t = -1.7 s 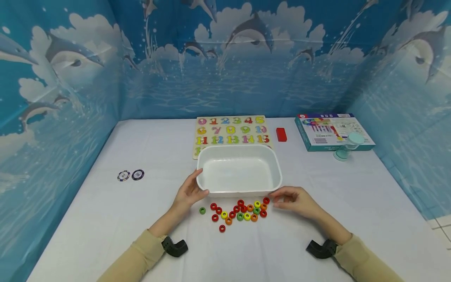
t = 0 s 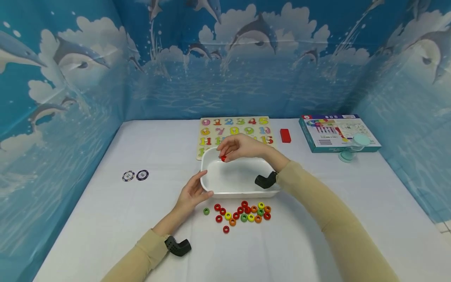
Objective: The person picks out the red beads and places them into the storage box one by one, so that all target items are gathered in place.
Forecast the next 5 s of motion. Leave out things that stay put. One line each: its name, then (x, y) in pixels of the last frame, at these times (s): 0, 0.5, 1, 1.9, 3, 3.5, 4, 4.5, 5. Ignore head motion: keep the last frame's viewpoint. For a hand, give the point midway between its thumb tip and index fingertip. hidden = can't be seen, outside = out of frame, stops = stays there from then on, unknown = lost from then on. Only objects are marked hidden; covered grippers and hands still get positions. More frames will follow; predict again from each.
red bead: (223, 157) (217, 167) stops
red bead: (267, 216) (267, 216) (267, 216) (267, 216) (268, 207) (240, 149) (224, 164) (222, 168) (223, 169)
right hand: (230, 156) (222, 166) (224, 157) (281, 210) (274, 207) (247, 151) (229, 163) (228, 168) (242, 161)

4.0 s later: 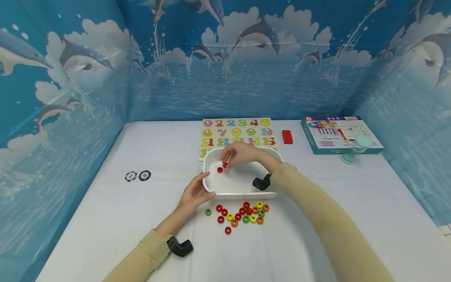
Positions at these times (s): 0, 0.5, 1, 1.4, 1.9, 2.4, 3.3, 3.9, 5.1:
red bead: (249, 211) (249, 211) (249, 211) (249, 211) (249, 211) (248, 210) (238, 158) (230, 168) (230, 170)
right hand: (231, 164) (230, 168) (244, 162) (265, 196) (255, 210) (254, 210) (244, 159) (236, 168) (256, 206)

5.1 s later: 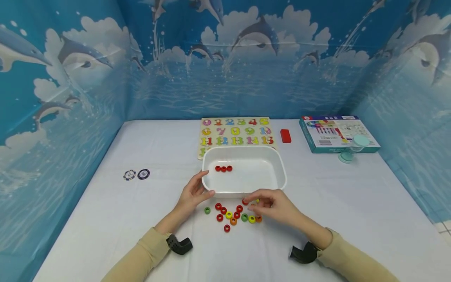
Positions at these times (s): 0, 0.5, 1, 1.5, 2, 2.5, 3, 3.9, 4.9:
red bead: (245, 201) (245, 202) (251, 207) (242, 160) (236, 164) stops
red bead: (240, 208) (240, 208) (240, 208) (240, 208) (240, 208) (240, 208) (240, 208) (239, 208) (241, 151)
right hand: (255, 204) (252, 206) (254, 209) (247, 163) (241, 164) (240, 161) (244, 186) (245, 210) (247, 152)

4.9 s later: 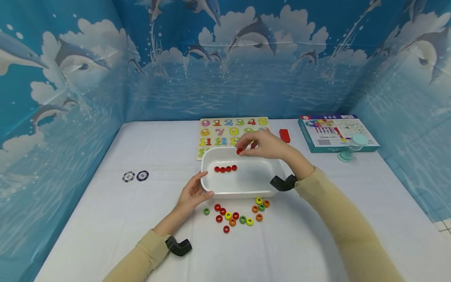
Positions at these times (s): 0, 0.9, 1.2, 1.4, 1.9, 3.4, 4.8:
red bead: (240, 151) (239, 165) stops
red bead: (235, 215) (235, 215) (235, 215) (235, 215) (235, 215) (232, 175) (217, 175)
right hand: (246, 153) (245, 165) (245, 165) (247, 158) (245, 190) (237, 177) (221, 172)

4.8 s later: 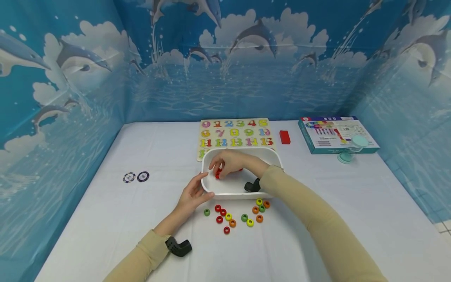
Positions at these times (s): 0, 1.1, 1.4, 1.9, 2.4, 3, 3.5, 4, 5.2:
red bead: (226, 230) (226, 230) (228, 230) (233, 179) (223, 171) (223, 176) stops
red bead: (219, 219) (219, 219) (219, 219) (219, 219) (219, 219) (219, 219) (219, 219) (219, 219) (229, 167)
right hand: (222, 173) (231, 232) (233, 231) (238, 182) (230, 169) (228, 175) (234, 180) (225, 221) (233, 167)

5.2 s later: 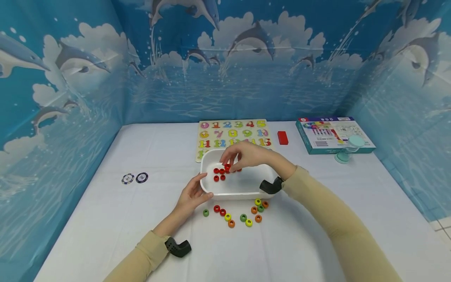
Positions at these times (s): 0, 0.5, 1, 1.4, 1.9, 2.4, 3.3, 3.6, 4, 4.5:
red bead: (228, 167) (228, 175) stops
red bead: (223, 212) (223, 212) (223, 212) (223, 212) (223, 212) (223, 214) (232, 162) (232, 164) (233, 173) (234, 175)
right hand: (232, 167) (232, 175) (231, 171) (231, 178) (224, 218) (226, 214) (237, 162) (236, 163) (238, 174) (233, 165)

